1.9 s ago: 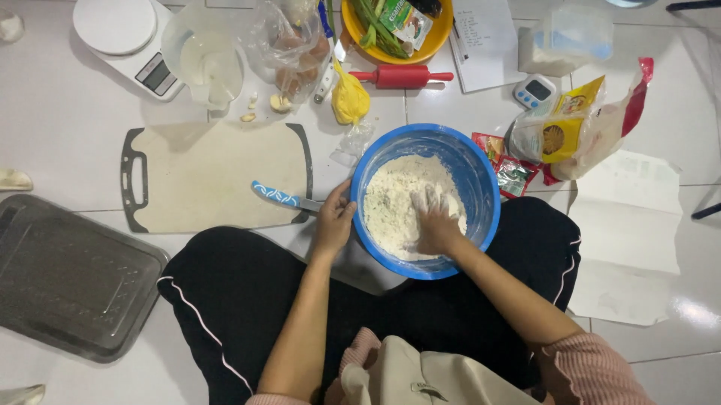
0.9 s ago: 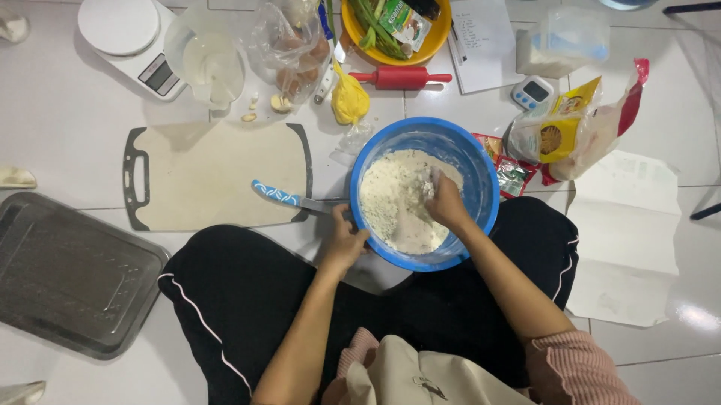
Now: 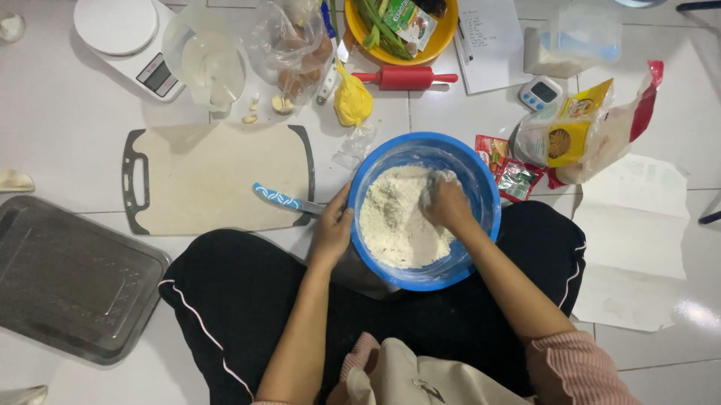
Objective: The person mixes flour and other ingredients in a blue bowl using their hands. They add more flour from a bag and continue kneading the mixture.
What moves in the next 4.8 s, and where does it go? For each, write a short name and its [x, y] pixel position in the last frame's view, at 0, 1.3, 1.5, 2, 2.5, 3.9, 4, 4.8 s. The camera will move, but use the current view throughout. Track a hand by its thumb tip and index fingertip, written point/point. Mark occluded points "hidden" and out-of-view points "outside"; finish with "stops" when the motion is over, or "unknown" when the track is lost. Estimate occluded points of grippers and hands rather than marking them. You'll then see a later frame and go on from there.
blue plastic mixing bowl: [425, 210] [425, 213] [425, 212] [425, 213] [428, 200] [410, 216] [404, 217] [420, 216]
white flour mixture: [408, 216] [413, 218] [413, 216] [413, 213] [414, 205] [396, 217] [389, 219] [405, 219]
left hand: [352, 208]/[352, 179] [362, 221]/[344, 206] [362, 225]/[348, 203] [357, 225]/[346, 206] [359, 218]/[351, 196] [334, 217]/[334, 191] [327, 214]/[329, 188] [343, 214]/[344, 194]
right hand: [422, 208]/[433, 181] [421, 264]/[417, 219] [422, 243]/[421, 205] [404, 247]/[394, 228] [407, 215]/[404, 182] [386, 250]/[377, 232] [394, 241]/[387, 225] [406, 247]/[399, 218]

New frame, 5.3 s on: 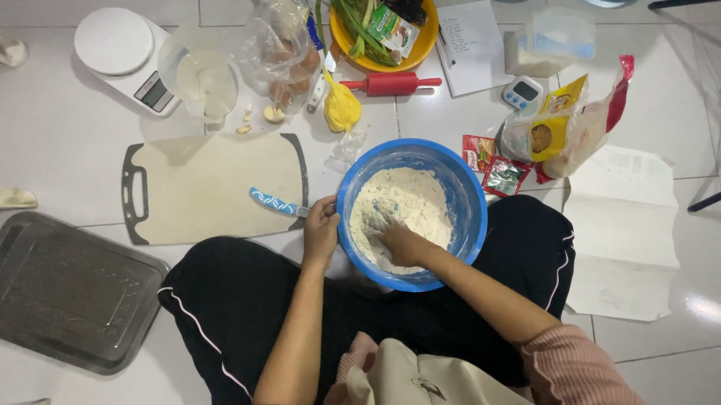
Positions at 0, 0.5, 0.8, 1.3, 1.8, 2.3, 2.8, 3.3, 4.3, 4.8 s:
blue plastic mixing bowl: [411, 215] [412, 215] [412, 214] [412, 214] [412, 214] [412, 213] [413, 212] [415, 197] [406, 211] [416, 208]
left hand: [339, 216]/[339, 195] [340, 215]/[341, 195] [341, 215]/[342, 195] [339, 215]/[340, 195] [338, 216]/[339, 196] [338, 212]/[340, 194] [340, 211]/[340, 192] [343, 213]/[330, 194] [341, 215]/[330, 199] [354, 218]/[334, 201]
right hand: [389, 257]/[376, 238] [411, 220]/[411, 192] [396, 262]/[401, 204] [388, 228]/[388, 198] [410, 223]/[409, 198] [419, 199]/[423, 190] [400, 235]/[393, 229] [416, 208]/[414, 180] [388, 260]/[369, 229] [415, 218]/[415, 195]

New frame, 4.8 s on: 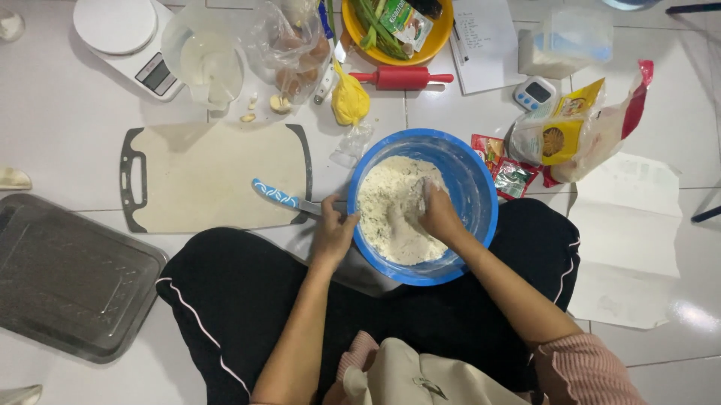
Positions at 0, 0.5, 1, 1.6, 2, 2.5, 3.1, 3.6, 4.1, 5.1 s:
left hand: [358, 213]/[338, 195] [350, 209]/[350, 193] [353, 206]/[344, 182] [359, 210]/[351, 189] [370, 209]/[358, 183] [367, 206]/[359, 181] [362, 201]/[355, 193] [367, 205]/[353, 189] [361, 203]/[352, 185] [355, 207]/[353, 191]
right hand: [420, 216]/[420, 193] [382, 246]/[376, 219] [421, 212]/[419, 194] [406, 240]/[415, 201] [401, 190]/[410, 169] [410, 227]/[404, 219] [422, 241]/[431, 185] [396, 196]/[410, 167] [420, 221]/[413, 200] [390, 242]/[390, 207]

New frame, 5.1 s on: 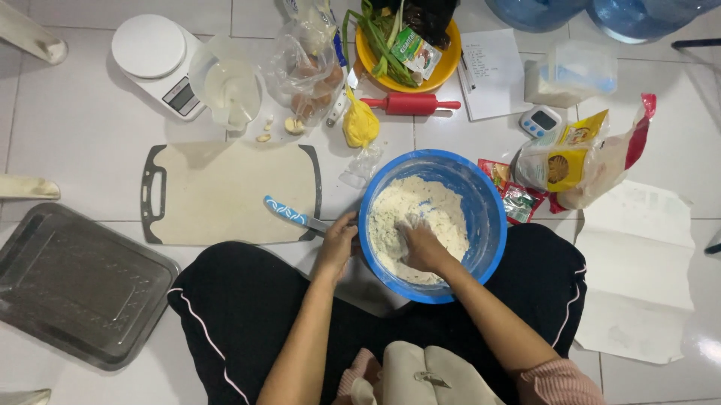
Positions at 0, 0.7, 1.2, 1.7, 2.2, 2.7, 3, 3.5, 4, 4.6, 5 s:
clear plastic bag of eggs: [306, 81] [306, 81] [306, 81] [306, 81] [306, 81] [306, 81] [306, 81] [306, 63] [319, 58] [316, 83] [320, 153]
left hand: [363, 225]/[362, 210] [358, 221]/[358, 208] [360, 225]/[364, 205] [363, 218]/[360, 199] [363, 221]/[362, 202] [364, 219]/[358, 207] [326, 176]/[307, 162] [334, 95]/[296, 88] [319, 65]/[302, 68] [321, 99]/[311, 90] [333, 161]/[311, 143]
right hand: [397, 261]/[397, 227] [400, 227]/[420, 202] [411, 247]/[406, 229] [406, 196]/[417, 183] [410, 249]/[407, 224] [438, 236]/[437, 213] [432, 227]/[431, 210] [418, 212]/[423, 209] [420, 218]/[416, 204] [417, 211]/[419, 214] [415, 206]/[416, 206]

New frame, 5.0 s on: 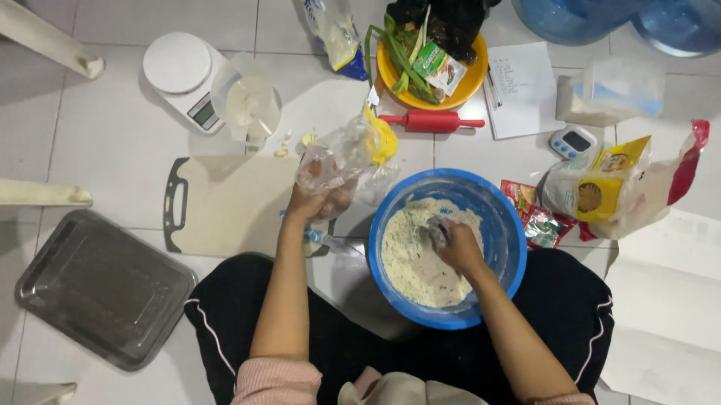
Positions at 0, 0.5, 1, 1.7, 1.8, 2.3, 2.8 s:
clear plastic bag of eggs: [335, 174] [353, 199] [344, 181] [332, 183] [331, 182] [347, 178] [353, 163]
left hand: [348, 180]/[328, 160] [351, 213]/[347, 180] [327, 200]/[331, 164] [324, 172]/[318, 161] [327, 174]/[317, 160] [341, 181]/[336, 155] [343, 172]/[341, 144]
right hand: [430, 231]/[431, 230] [432, 233]/[433, 230] [431, 237]/[436, 224] [444, 227]/[448, 215] [440, 228]/[446, 215] [438, 235]/[444, 220] [440, 242]/[440, 225]

